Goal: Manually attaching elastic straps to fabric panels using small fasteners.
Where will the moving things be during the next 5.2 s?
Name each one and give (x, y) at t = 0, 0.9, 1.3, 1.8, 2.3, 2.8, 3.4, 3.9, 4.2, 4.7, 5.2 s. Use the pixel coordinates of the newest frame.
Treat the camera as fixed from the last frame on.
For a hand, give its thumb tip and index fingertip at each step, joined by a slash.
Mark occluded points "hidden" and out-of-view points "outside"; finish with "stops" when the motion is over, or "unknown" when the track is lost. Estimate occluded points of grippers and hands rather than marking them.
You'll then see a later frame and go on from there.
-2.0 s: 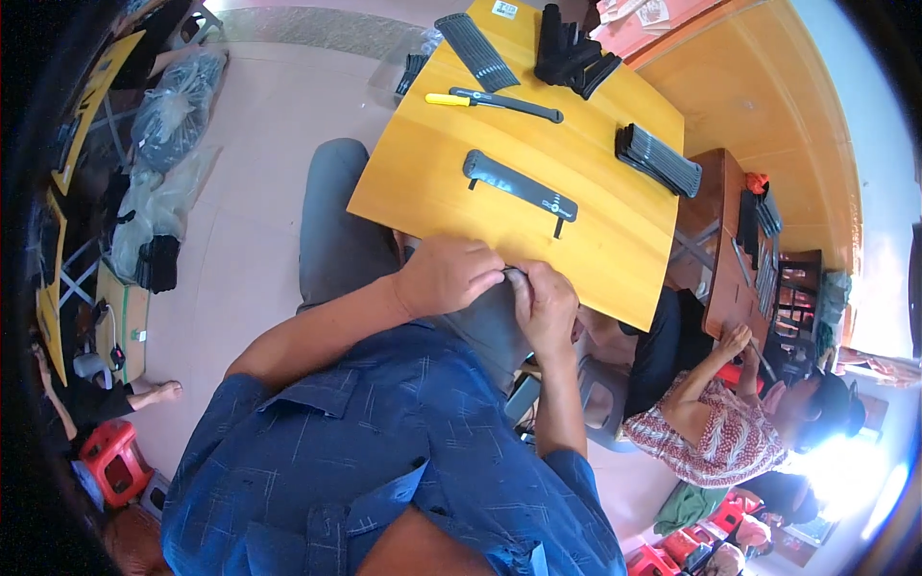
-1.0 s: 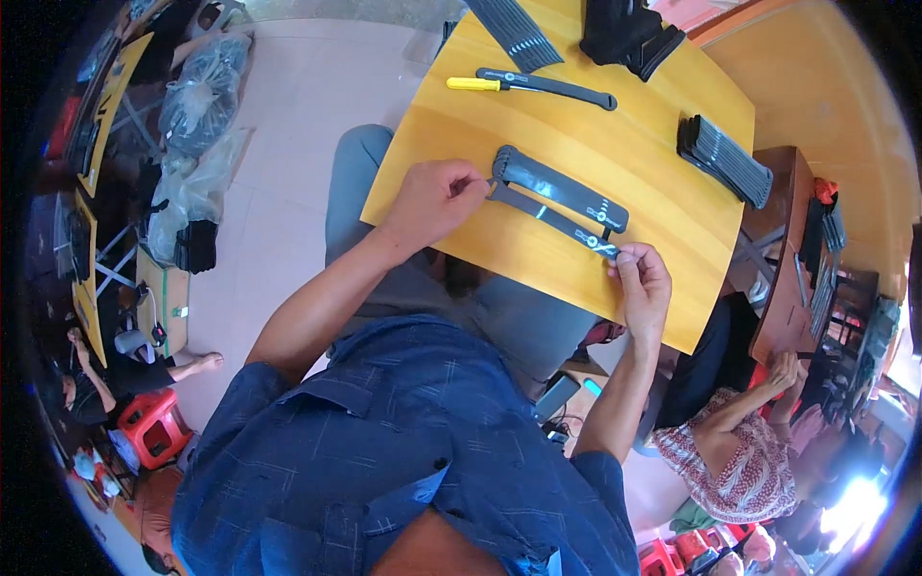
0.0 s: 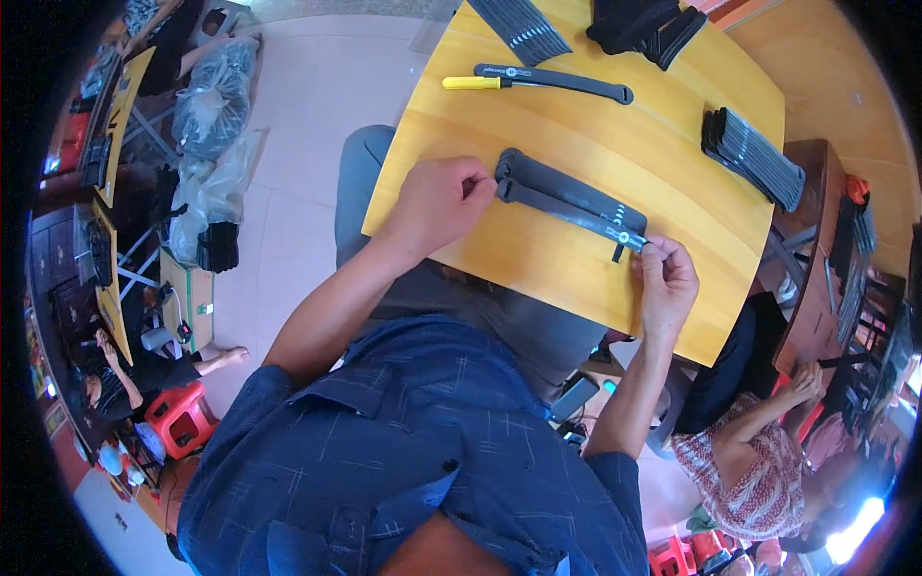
dark hook-and-loop strap with logo: (571, 215) (562, 204) (584, 222) (452, 181) (278, 252) (519, 279) (556, 265) (571, 230) (570, 216) stops
left hand: (491, 184)/(481, 190) (525, 206)/(516, 185) (590, 236)/(566, 225) (395, 182)/(395, 192) (310, 241)/(303, 258) (457, 306)/(445, 262) (463, 238)/(460, 246) (485, 198)/(478, 208) (491, 184)/(485, 191) stops
right hand: (648, 245)/(647, 238) (605, 238)/(606, 234) (609, 220)/(608, 213) (611, 201)/(613, 197) (480, 259)/(488, 217) (547, 271)/(542, 252) (586, 272)/(585, 255) (640, 258)/(640, 248) (644, 246)/(640, 238) stops

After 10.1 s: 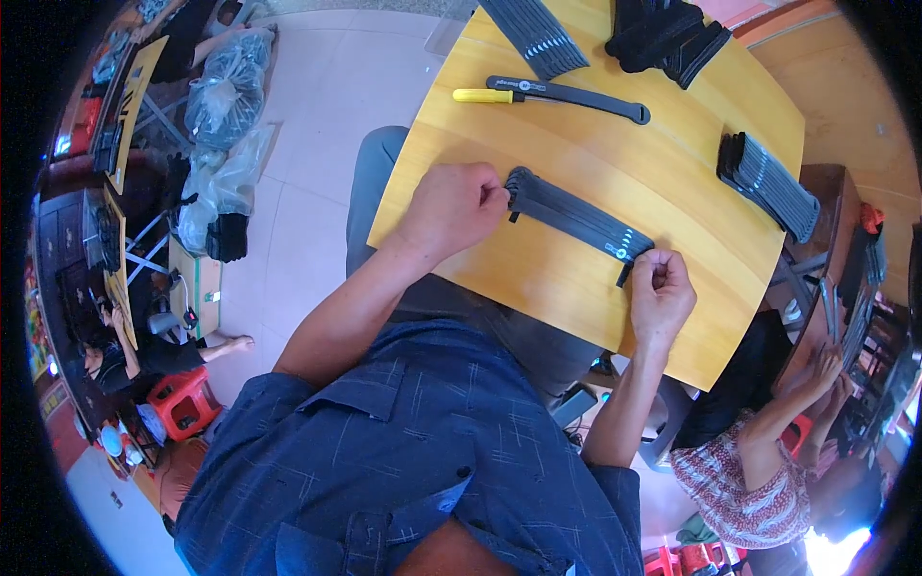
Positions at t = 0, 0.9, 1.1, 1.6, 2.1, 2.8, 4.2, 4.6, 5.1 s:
thin stack of gray straps with logo: (571, 95) (571, 95) (571, 95) (571, 95) (571, 95) (562, 94) (503, 244) (491, 246) (495, 242)
yellow-handled awl: (486, 95) (486, 95) (486, 95) (486, 95) (486, 95) (506, 115) hidden hidden hidden
left hand: (502, 192)/(489, 196) (541, 278)/(557, 220) (567, 300)/(591, 228) (514, 264)/(515, 184) (517, 260)/(519, 184) (503, 139)/(504, 129) (446, 262)/(463, 233) (450, 268)/(474, 240) (468, 267)/(487, 242)
right hand: (645, 255)/(644, 260) (591, 257)/(635, 217) (564, 263)/(610, 213) (561, 260)/(620, 211) (593, 289)/(632, 238) (588, 114)/(596, 89) (517, 252)/(523, 229) (512, 246)/(512, 235) (517, 246)/(516, 234)

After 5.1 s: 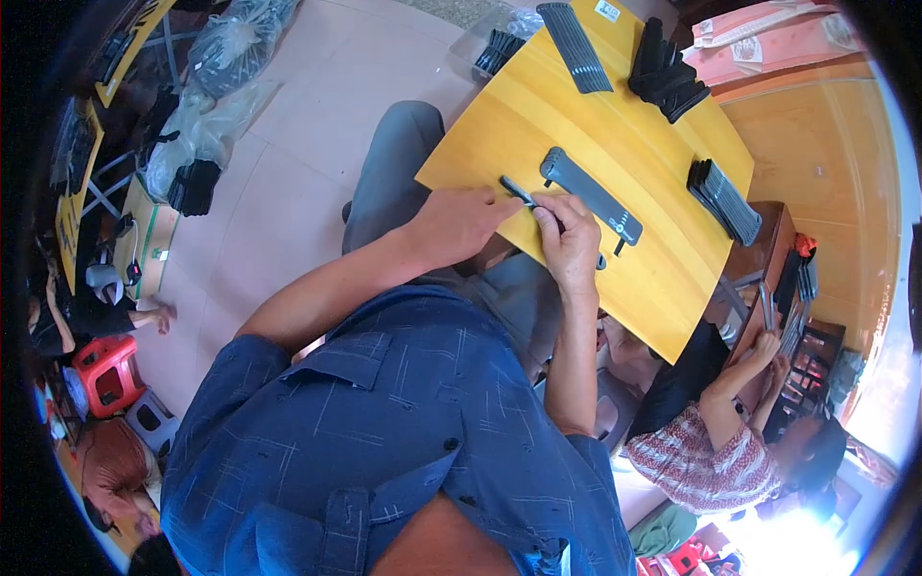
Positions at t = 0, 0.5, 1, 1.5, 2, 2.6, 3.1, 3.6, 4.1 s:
left hand: (497, 220)/(516, 202) (496, 220)/(517, 203) (498, 214)/(520, 200) (499, 211)/(515, 200) (491, 203)/(503, 193) (487, 203)/(509, 179) (477, 187)/(506, 177) (481, 175)/(507, 179) (482, 168)/(511, 173)

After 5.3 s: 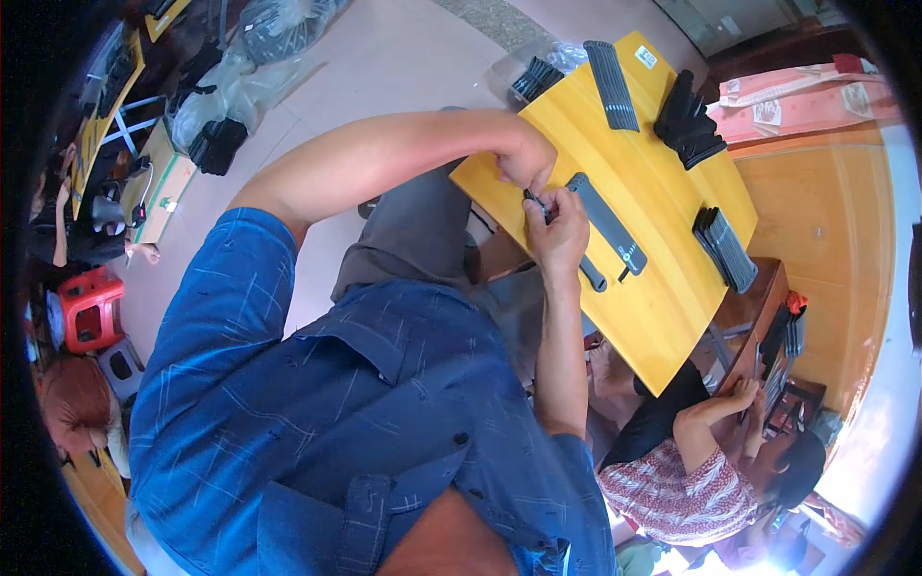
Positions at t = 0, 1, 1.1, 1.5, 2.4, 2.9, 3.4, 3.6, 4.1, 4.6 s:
thin stack of gray straps with logo: (588, 269) (594, 275) (596, 276) (538, 198) (537, 270) (547, 254) (452, 113) (461, 141) (491, 202) (532, 232)
black hook-and-loop strap: hidden hidden hidden hidden (552, 213) (572, 221) (733, 332) (702, 296) (676, 278) (689, 281)
yellow-handled awl: hidden (524, 186) (524, 183) (513, 174) (544, 191) (547, 197) (371, 140) (380, 159) (409, 202) hidden
left hand: (510, 179)/(533, 200) (511, 184)/(531, 196) (510, 185)/(531, 196) (505, 180)/(500, 180) (547, 208)/(527, 228) (555, 216)/(535, 240) (361, 79)/(370, 112) (380, 94)/(385, 127) (432, 135)/(426, 169) (491, 168)/(483, 196)
right hand: (530, 205)/(547, 207) (536, 202)/(541, 205) (537, 201)/(540, 203) (545, 196)/(546, 202) (547, 220)/(549, 225) (559, 225)/(560, 243) (755, 367)/(743, 368) (731, 329)/(717, 332) (681, 293)/(698, 296) (646, 260)/(656, 251)

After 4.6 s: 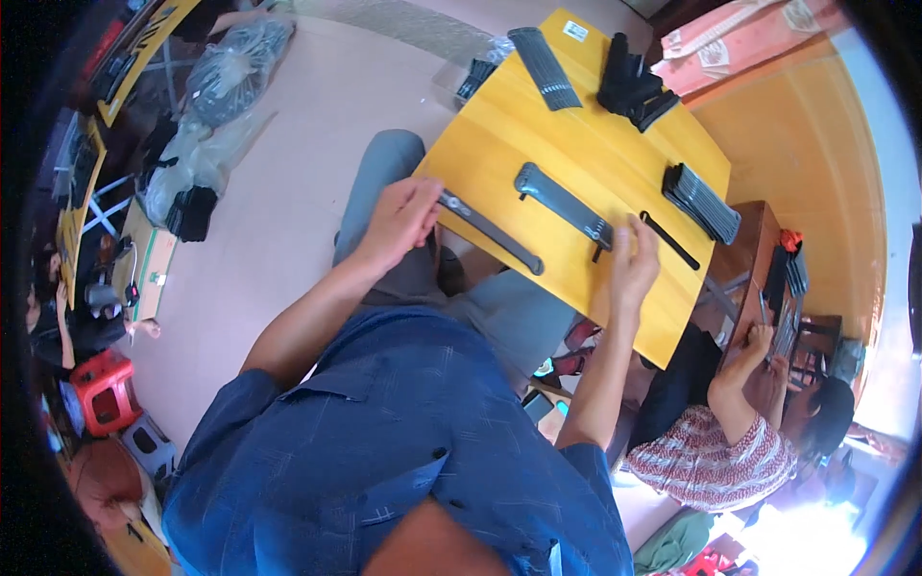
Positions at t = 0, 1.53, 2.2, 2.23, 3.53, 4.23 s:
thin stack of gray straps with logo: (490, 230) (480, 226) (478, 224) (478, 224) (486, 217) (480, 208)
left hand: (434, 178)/(434, 207) (456, 242)/(466, 231) (454, 240)/(465, 231) (454, 239)/(465, 231) (447, 226)/(459, 215) (453, 208)/(453, 201)
right hand: (617, 229)/(625, 218) (492, 234)/(492, 223) (492, 234)/(493, 225) (492, 234)/(493, 226) (500, 232)/(499, 225) (487, 216)/(491, 212)

